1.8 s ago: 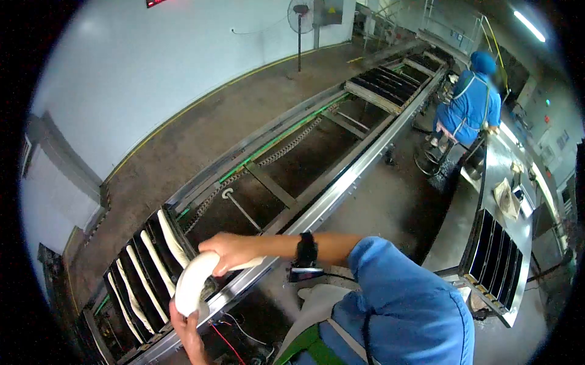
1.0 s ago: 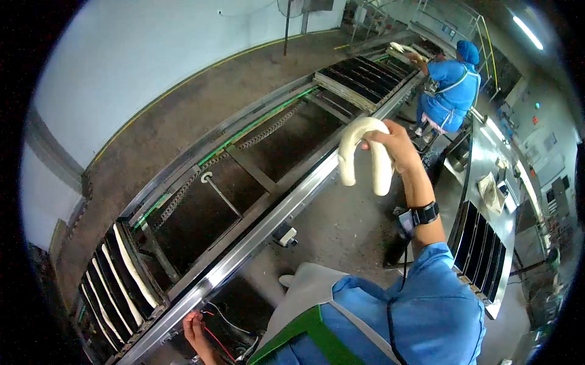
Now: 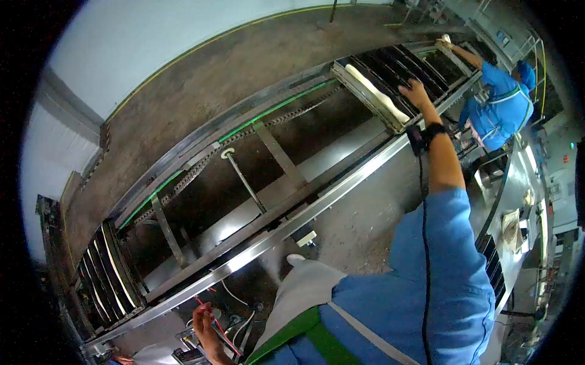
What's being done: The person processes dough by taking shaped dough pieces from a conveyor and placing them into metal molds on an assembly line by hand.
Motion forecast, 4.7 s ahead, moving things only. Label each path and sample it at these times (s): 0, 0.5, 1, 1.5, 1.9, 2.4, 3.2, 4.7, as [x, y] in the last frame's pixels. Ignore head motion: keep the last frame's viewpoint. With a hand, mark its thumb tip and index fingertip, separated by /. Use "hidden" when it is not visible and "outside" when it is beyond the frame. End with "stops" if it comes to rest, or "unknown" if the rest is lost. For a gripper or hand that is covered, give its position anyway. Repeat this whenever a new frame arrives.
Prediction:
long pale dough roll: [377, 93] [355, 100] [336, 112] [318, 133] [292, 152] [88, 315] stops
black five-slot metal mold: [393, 80] [393, 80] [393, 80] [393, 80] [393, 80] [393, 80] [306, 251] [157, 275]
left hand: [206, 313]/[208, 309] [205, 306]/[206, 303] [220, 330]/[222, 326] [234, 361]/[234, 355] [238, 363]/[240, 358] [237, 357]/[239, 352] outside outside
right hand: [397, 88]/[406, 78] [379, 131]/[383, 121] [359, 136]/[364, 131] [302, 112]/[300, 109] [280, 120]/[277, 116] [281, 153]/[275, 151] [295, 259]/[307, 238] [240, 260]/[226, 247]

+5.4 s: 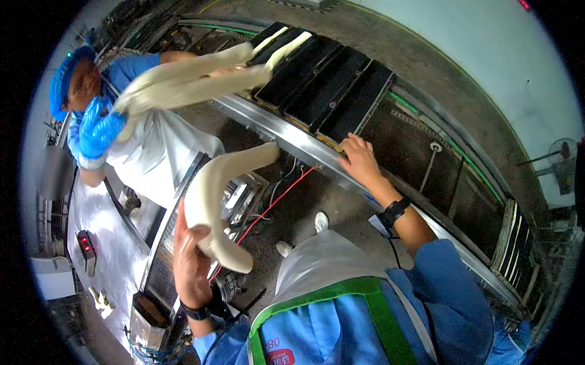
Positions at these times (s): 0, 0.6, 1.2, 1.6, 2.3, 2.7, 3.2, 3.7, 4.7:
long pale dough roll: [208, 187] [360, 45] [379, 63] stops
long pale dough roll: hidden [314, 89] [324, 76] [318, 78] [280, 56] stops
long pale dough roll: hidden hidden hidden hidden hidden hidden hidden [179, 313] [194, 288]
black five-slot metal mold: [318, 82] [297, 79] [291, 82] [287, 81] [260, 54] stops
black five-slot metal mold: [514, 246] [514, 246] [514, 246] [514, 246] [514, 246] [484, 169] [462, 179] [456, 190] [415, 168]
left hand: [202, 232]/[192, 196] [354, 53]/[354, 45] [294, 107]/[301, 91] [288, 107]/[291, 99] [295, 113]/[295, 113] [249, 147]/[255, 137] [229, 228]/[225, 219] [207, 291]/[190, 290] [186, 310]/[184, 308]
right hand: [339, 160]/[343, 143] [328, 163]/[327, 148] [326, 167]/[327, 151] [328, 160]/[328, 148] [359, 161]/[361, 142] [439, 182]/[457, 183] [432, 195]/[436, 203] [433, 177]/[442, 185] [396, 179]/[401, 163]

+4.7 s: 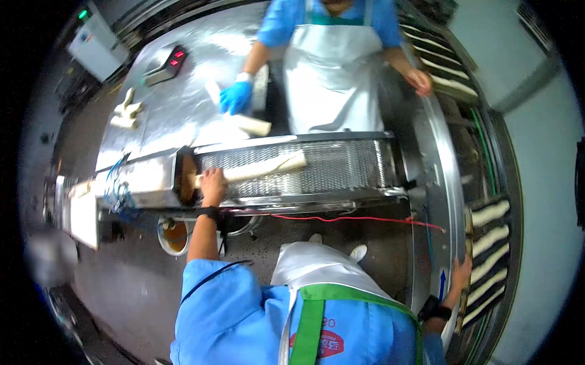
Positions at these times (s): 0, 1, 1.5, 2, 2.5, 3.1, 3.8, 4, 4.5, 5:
long pale dough roll: [253, 171] [326, 109] [439, 98] [471, 116] [549, 203] [486, 238] [482, 186] [454, 94] stops
long pale dough roll: hidden hidden hidden hidden hidden hidden hidden hidden [209, 153] [244, 148]
black five-slot metal mold: [485, 260] [533, 206] [533, 206] [533, 206] [533, 206] [533, 206] [533, 206] [533, 206] [533, 206] hidden
black five-slot metal mold: hidden [496, 352] [496, 352] [504, 345] [529, 321] [503, 299] [514, 265] [517, 232] [459, 150] [472, 136]
left hand: [221, 177]/[220, 173] [326, 112]/[324, 106] [458, 122]/[459, 117] [507, 151]/[504, 136] [563, 242]/[562, 235] [483, 252]/[491, 252] [470, 205]/[482, 202] [437, 177]/[448, 173] [238, 159]/[238, 141] [213, 159]/[213, 151]
right hand: [455, 259]/[466, 253] [451, 255]/[461, 254] [463, 283]/[474, 285] [468, 308]/[461, 317] [468, 301]/[475, 302] [447, 343]/[454, 348] [461, 324]/[461, 327] [460, 294]/[461, 297] [447, 225]/[455, 226] [452, 208]/[456, 211]

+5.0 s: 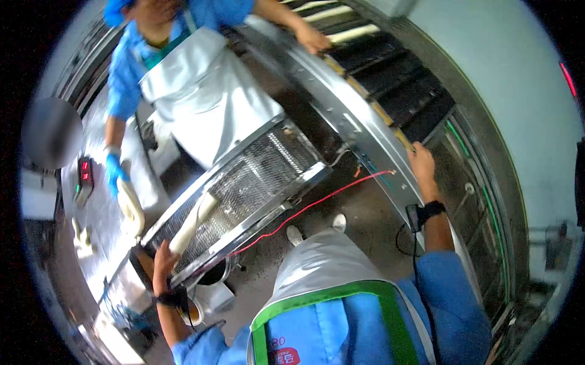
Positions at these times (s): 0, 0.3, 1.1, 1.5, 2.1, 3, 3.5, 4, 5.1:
long pale dough roll: [190, 225] [228, 171] [426, 80] [394, 105] [394, 105] [394, 105] [394, 105] [460, 61] [402, 170]
long pale dough roll: hidden hidden hidden [150, 270] [157, 244] [445, 88] [435, 89] [409, 90] [409, 90]
black five-slot metal mold: [388, 80] [419, 73] [431, 57] [373, 100] [364, 81] [440, 51] [434, 52] [430, 51] [381, 89]
left hand: [175, 253]/[170, 245] [218, 187]/[210, 171] [382, 107]/[380, 103] [227, 204]/[216, 196] [162, 247]/[156, 243] [426, 95]/[423, 90] [424, 97]/[430, 95] [424, 72]/[424, 70] [255, 270]/[253, 266]
right hand: [411, 150]/[415, 149] [412, 152]/[418, 149] [409, 154]/[414, 149] [412, 181]/[412, 174] [402, 163]/[405, 156] [408, 138]/[411, 134] [404, 135]/[404, 135] [402, 133]/[402, 128] [404, 185]/[401, 181]

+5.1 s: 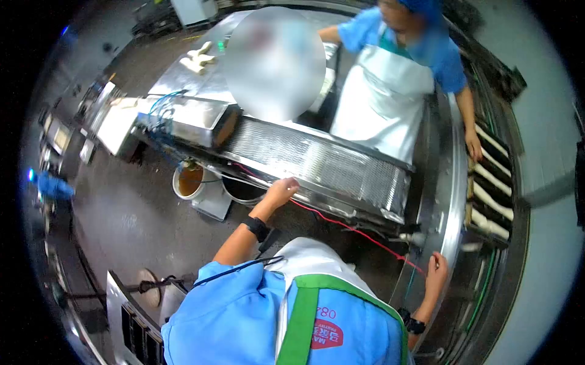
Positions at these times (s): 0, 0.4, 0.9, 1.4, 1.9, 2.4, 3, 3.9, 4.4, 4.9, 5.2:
long pale dough roll: hidden hidden [247, 143] [261, 131] [297, 117] [302, 122] [308, 128] [282, 136] [242, 134] [268, 135] [302, 126]
long pale dough roll: hidden hidden hidden hidden hidden hidden [233, 89] [233, 89] [233, 89] [258, 104] [312, 97]
left hand: [296, 188]/[296, 185] [274, 186]/[271, 184] [276, 188]/[267, 176] [252, 139]/[245, 132] [276, 112]/[277, 105] unknown
right hand: [434, 258]/[434, 255] [418, 256]/[419, 253] [414, 258]/[416, 254] [403, 253]/[407, 249] [428, 261]/[430, 261] unknown

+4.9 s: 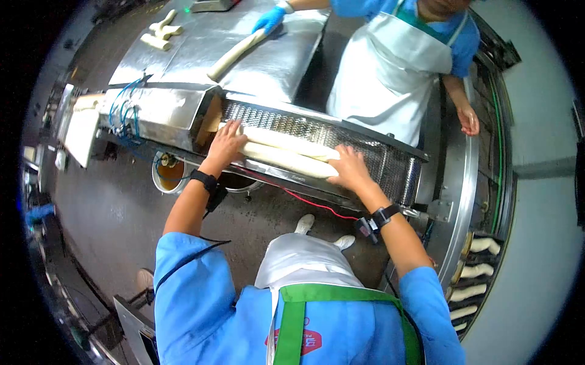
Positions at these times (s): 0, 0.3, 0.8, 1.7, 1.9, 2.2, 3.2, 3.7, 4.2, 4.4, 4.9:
long pale dough roll: [287, 161] [329, 146] [422, 156] [474, 337] [476, 317] [484, 309] [494, 282] [506, 193] stops
long pale dough roll: [287, 143] [356, 125] [448, 157] [490, 350] [484, 336] [485, 333] [487, 303] [504, 215] stops
long pale dough roll: hidden hidden hidden hidden hidden hidden hidden [331, 128] [331, 128] [295, 133] [330, 134]
black five-slot metal mold: hidden hidden [469, 351] [469, 351] [469, 351] [469, 351] [469, 351] [478, 278] [487, 240] [493, 234] [507, 216]
left hand: [237, 154]/[244, 138] [270, 145]/[271, 123] [384, 120]/[401, 111] [491, 323]/[488, 331] [492, 310]/[489, 316] [481, 304]/[477, 307] [480, 273]/[482, 280] [466, 223]/[469, 224] [322, 150]/[330, 133] [268, 124]/[269, 111] [268, 129]/[265, 121]
right hand: [331, 180]/[330, 164] [364, 170]/[362, 153] [442, 199]/[445, 189] [448, 342]/[448, 348] [457, 321]/[452, 328] [460, 324]/[459, 328] [469, 309]/[475, 308] [439, 326]/[432, 331] [449, 288]/[452, 289] [454, 281]/[458, 281] [467, 254]/[471, 251]

